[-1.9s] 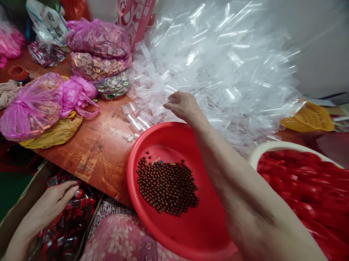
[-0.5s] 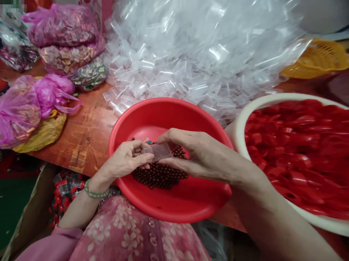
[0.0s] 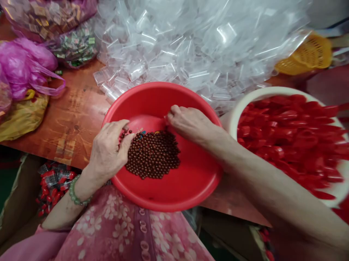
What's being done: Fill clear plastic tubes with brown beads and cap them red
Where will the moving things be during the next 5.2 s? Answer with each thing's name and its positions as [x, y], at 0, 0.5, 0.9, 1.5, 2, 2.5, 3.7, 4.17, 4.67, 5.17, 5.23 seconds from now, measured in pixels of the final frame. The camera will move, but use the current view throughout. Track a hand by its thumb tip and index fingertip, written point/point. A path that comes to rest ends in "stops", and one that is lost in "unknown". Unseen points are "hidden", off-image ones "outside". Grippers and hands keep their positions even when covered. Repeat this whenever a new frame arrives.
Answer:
clear plastic tube: hidden hidden hidden [144, 153] [150, 157] [150, 159] [168, 157] [181, 155] [188, 165] [176, 165] [175, 166]
red basin of brown beads: [162, 146] [163, 141] [164, 141] [167, 154] stops
left hand: [134, 137]/[134, 127] [131, 136]/[135, 130] [128, 133]/[137, 129] [152, 163]/[151, 135] [157, 163]/[161, 156] [160, 166]/[163, 158] [176, 163]/[181, 155] [191, 165]/[189, 153] [204, 176]/[197, 163] [201, 176]/[188, 167] [203, 178]/[188, 169]
right hand: [173, 120]/[170, 122] [158, 148]/[158, 151] [141, 176]/[131, 173] [150, 165]/[138, 159] [158, 168]/[155, 162] [156, 170]/[152, 160] [264, 154]/[258, 153] [255, 149]/[250, 145] [242, 144]/[239, 144] unknown

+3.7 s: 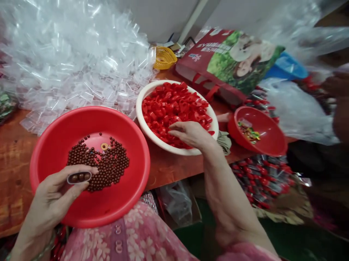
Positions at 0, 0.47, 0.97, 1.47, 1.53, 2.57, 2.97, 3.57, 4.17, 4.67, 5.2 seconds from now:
clear plastic tube: [79, 178] [95, 168] [104, 173] [96, 178] [96, 179] [83, 185] [76, 186] [66, 188] [69, 200] [72, 194] [75, 195]
red plastic cap: hidden hidden hidden hidden [177, 115] [97, 164] [89, 173] [79, 176] [70, 191] [70, 187] [72, 182]
left hand: [89, 178]/[91, 170] [104, 172]/[104, 163] [114, 176]/[113, 167] [112, 177]/[107, 174] [115, 177]/[108, 176] [96, 183]/[93, 172] [90, 182]/[87, 169] [81, 182]/[81, 181] [93, 194]/[86, 200] [90, 198]/[91, 196] [88, 194]/[91, 197]
right hand: [169, 131]/[168, 131] [165, 129]/[164, 127] [160, 129]/[160, 129] unknown

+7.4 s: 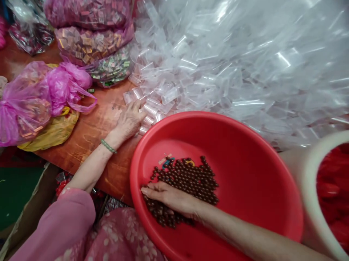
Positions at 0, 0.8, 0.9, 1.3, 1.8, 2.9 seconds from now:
clear plastic tube: hidden [178, 184] [185, 188] [191, 192] [217, 205] [197, 196]
handful of brown beads: hidden [225, 181] [235, 185] [265, 194] [258, 197] [246, 202]
left hand: [142, 119]/[146, 119] [191, 192]/[183, 174] [197, 198]/[191, 180] [201, 200]/[194, 185] [241, 221]/[228, 205] [212, 208]/[211, 196]
right hand: [139, 191]/[150, 201] [253, 139]/[221, 167] [273, 141]/[233, 170] [325, 150]/[264, 179] [318, 154]/[259, 185] [267, 160]/[243, 176]

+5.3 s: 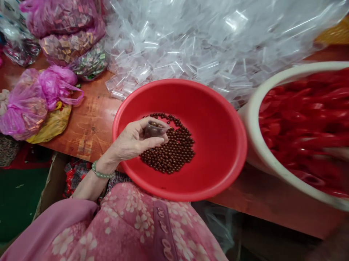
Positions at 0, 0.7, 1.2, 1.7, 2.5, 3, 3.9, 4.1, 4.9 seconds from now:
clear plastic tube: [155, 130] [157, 140] [162, 146] [158, 149] [158, 149] [151, 135] hidden hidden hidden
red plastic cap: hidden hidden [275, 133] [181, 139] [188, 134] [179, 134] [194, 129] [206, 131] [203, 141]
left hand: [169, 145]/[168, 134] [166, 159]/[171, 135] [171, 163]/[177, 145] [168, 165]/[173, 149] [170, 161]/[171, 149] [171, 146]/[166, 137] unknown

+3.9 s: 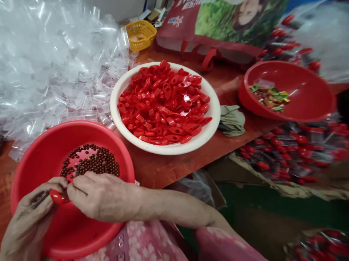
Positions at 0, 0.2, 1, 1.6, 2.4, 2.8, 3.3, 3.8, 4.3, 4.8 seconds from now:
clear plastic tube: hidden hidden hidden [71, 222] [59, 221] [69, 225] outside hidden hidden hidden
red plastic cap: [58, 196] [73, 187] [65, 205] [70, 212] [56, 211] [65, 212] outside hidden hidden hidden
right hand: [73, 194]/[72, 190] [78, 191]/[65, 194] [56, 218]/[61, 208] [70, 217]/[70, 216] [71, 222]/[54, 208] [70, 229]/[42, 220] [77, 206]/[61, 197] [92, 162]/[93, 155] [87, 202]/[84, 194] [137, 123]/[138, 123]

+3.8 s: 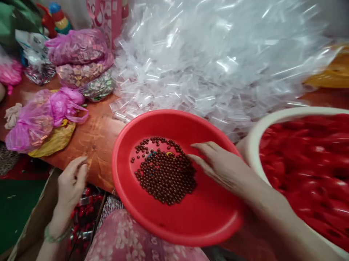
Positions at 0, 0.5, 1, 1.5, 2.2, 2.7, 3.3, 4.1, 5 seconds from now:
clear plastic tube: hidden hidden hidden [172, 142] [147, 141] [155, 153] [159, 163] [160, 169] [170, 172]
handful of brown beads: hidden hidden hidden hidden hidden [187, 154] [182, 152] [173, 158] hidden
left hand: [85, 167]/[86, 160] [123, 117]/[126, 112] unknown
right hand: [188, 154]/[186, 148] [156, 181]/[153, 171] [279, 158]/[274, 159] [275, 162]/[264, 164] [148, 200]/[149, 198] [190, 130]/[182, 144] [198, 127]/[182, 140] [177, 139]/[173, 144] [184, 170]/[172, 164]

